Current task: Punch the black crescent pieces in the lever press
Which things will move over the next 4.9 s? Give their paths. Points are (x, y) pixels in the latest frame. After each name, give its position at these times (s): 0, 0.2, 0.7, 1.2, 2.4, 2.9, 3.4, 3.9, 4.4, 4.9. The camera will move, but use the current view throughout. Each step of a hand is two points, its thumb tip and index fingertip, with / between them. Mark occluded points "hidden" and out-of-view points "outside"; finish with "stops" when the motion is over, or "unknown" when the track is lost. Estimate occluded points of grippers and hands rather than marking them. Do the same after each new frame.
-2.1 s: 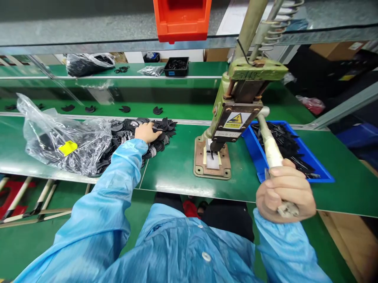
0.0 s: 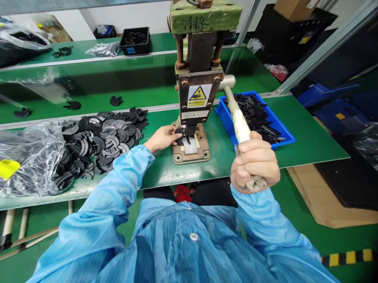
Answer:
black crescent piece: (180, 134) (179, 134) (180, 135) (181, 136) (172, 171) (181, 172) (181, 167) (179, 161) (157, 96) (153, 97)
tape-wrapped press lever: (242, 128) (241, 128) (242, 129) hidden (330, 44) stops
thin black plastic strip: (188, 139) (188, 139) (188, 139) (188, 139) hidden hidden (196, 164) hidden hidden hidden
left hand: (185, 136)/(180, 135) (185, 135)/(179, 135) (186, 136)/(178, 136) (186, 137)/(179, 138) (173, 166)/(170, 166) (184, 162)/(173, 172) (189, 180)/(177, 153) (179, 156)/(176, 156) (158, 96)/(155, 100) (169, 129)/(166, 129)

